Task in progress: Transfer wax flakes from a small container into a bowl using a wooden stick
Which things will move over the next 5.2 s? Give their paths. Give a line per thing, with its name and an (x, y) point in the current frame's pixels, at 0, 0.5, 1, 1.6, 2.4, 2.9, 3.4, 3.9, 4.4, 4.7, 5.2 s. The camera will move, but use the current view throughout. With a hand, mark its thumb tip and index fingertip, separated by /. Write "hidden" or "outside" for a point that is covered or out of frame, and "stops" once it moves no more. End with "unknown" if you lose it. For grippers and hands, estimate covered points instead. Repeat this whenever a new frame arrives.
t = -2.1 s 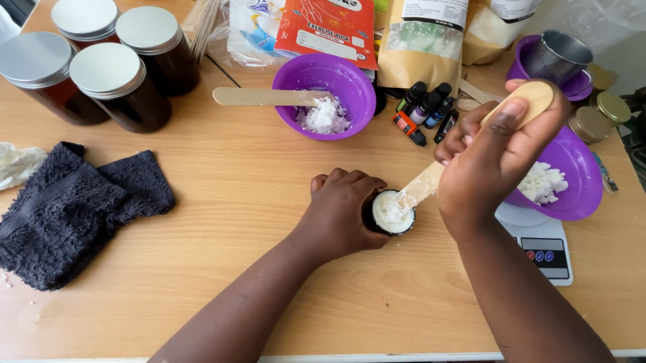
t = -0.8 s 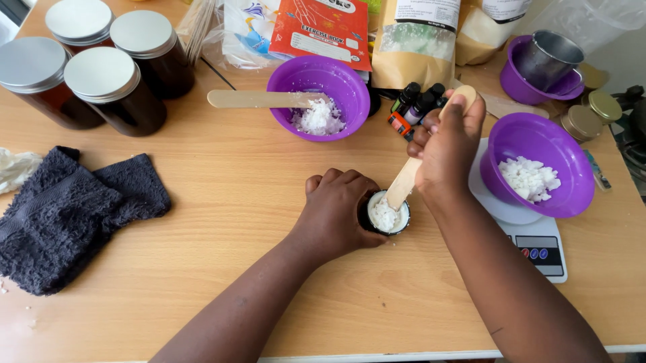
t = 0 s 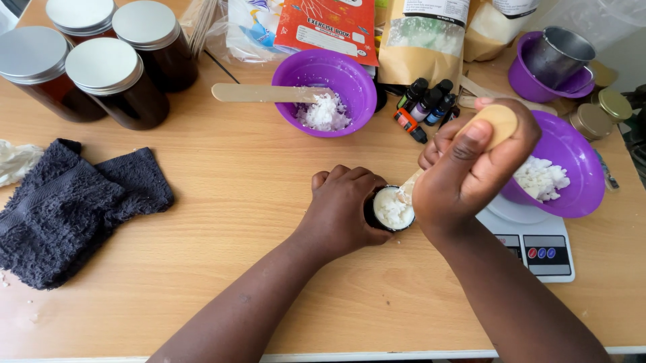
flat wooden stick: (449, 157) (436, 137) (456, 142) (441, 159) (445, 143) (464, 153) (438, 148) (435, 140) (463, 149) (470, 152) (447, 162)
left hand: (390, 240)/(389, 189) (386, 239)/(387, 188) (382, 242)/(385, 185) (390, 237)/(384, 189) (382, 238)/(381, 185) (391, 240)/(385, 190) (390, 240)/(386, 189) (384, 239)/(381, 189) (378, 233)/(390, 188) stops
right hand: (482, 122)/(483, 107) (468, 85)/(458, 76) (501, 89)/(490, 79) (465, 129)/(464, 111) (485, 92)/(475, 83) (501, 122)/(498, 106) (465, 112)/(459, 97) (468, 90)/(457, 84) (518, 116)/(495, 117) (531, 133)/(496, 139) (497, 146)/(458, 145)

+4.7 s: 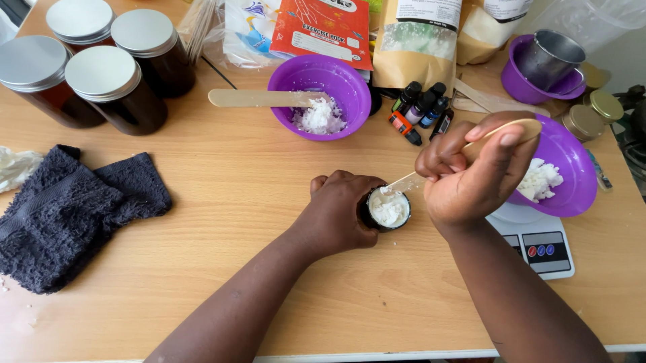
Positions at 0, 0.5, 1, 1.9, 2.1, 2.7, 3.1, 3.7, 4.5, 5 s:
small dark jar of white wax: (385, 209) (384, 209) (383, 209) (330, 65) (326, 67) (334, 60) (332, 66) (331, 63) (382, 219) (386, 218)
flat wooden stick: (457, 153) (437, 164) (427, 138) (429, 81) (428, 89) (416, 102) (423, 108) (456, 98) (464, 138) (477, 139)
left hand: (373, 236)/(386, 191) (371, 236)/(381, 187) (372, 237)/(386, 192) (303, 78)/(341, 29) (301, 72)/(339, 41) (324, 75)/(349, 55) (324, 77)/(350, 62) (313, 86)/(329, 32) (383, 245)/(391, 208) (384, 252)/(390, 201)
right hand: (513, 135)/(482, 140) (483, 147)/(447, 147) (471, 83)/(443, 106) (463, 82)/(455, 81) (457, 93)/(453, 92) (449, 104)/(447, 105) (437, 108)/(434, 108) (484, 92)/(473, 97) (514, 80)/(479, 97) (519, 93)/(500, 99)

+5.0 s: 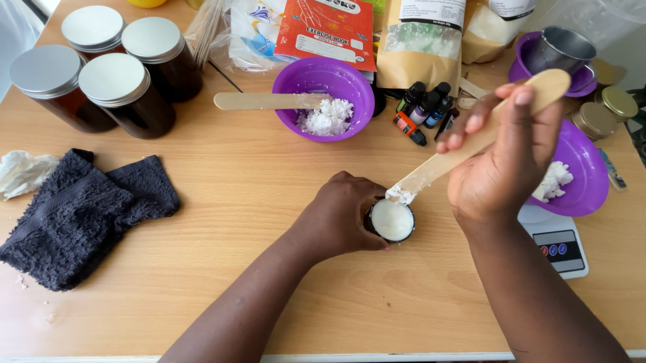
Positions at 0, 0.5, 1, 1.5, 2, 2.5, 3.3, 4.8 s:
flat wooden stick: (477, 139) (459, 165) (443, 163) (425, 145) (410, 137) (426, 149) (460, 152) (437, 139)
left hand: (387, 253)/(393, 202) (392, 246)/(393, 202) (388, 243)/(389, 206) (390, 239)/(390, 195) (387, 241)/(386, 195) (388, 250)/(386, 192) (392, 241)/(379, 193) (392, 243)/(381, 192)
right hand: (519, 92)/(501, 99) (489, 141)/(475, 145) (462, 136)/(455, 142) (444, 93)/(434, 104) (421, 78)/(410, 98) (446, 84)/(434, 105) (495, 112)/(480, 123) (462, 91)/(455, 100)

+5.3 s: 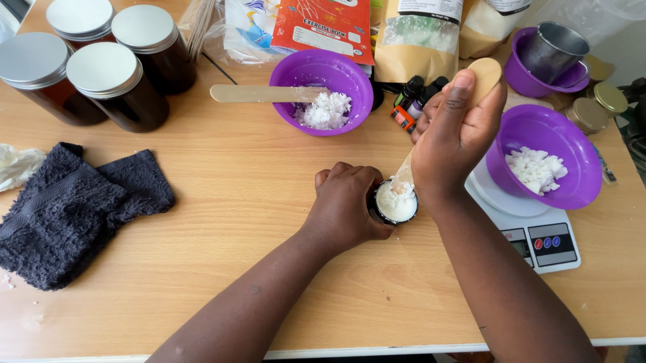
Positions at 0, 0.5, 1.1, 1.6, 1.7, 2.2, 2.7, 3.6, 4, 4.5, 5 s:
flat wooden stick: (441, 129) (439, 127) (433, 127) (424, 130) (421, 131) (429, 137) (460, 134) (450, 144) (431, 127) (416, 123) (447, 129)
left hand: (390, 236)/(381, 185) (390, 235)/(380, 186) (389, 234)/(381, 187) (386, 229)/(385, 187) (385, 230)/(384, 187) (382, 230)/(376, 182) (392, 234)/(385, 177) (388, 228)/(380, 181) (387, 227)/(380, 180) (383, 226)/(381, 183) (380, 224)/(392, 172)
right hand: (467, 78)/(457, 89) (466, 73)/(454, 89) (462, 73)/(447, 92) (450, 72)/(437, 94) (444, 74)/(432, 93) (460, 77)/(445, 96) (507, 89)/(482, 104) (473, 111)/(462, 120) (451, 79)/(443, 92) (438, 70)/(426, 91) (487, 80)/(464, 99)

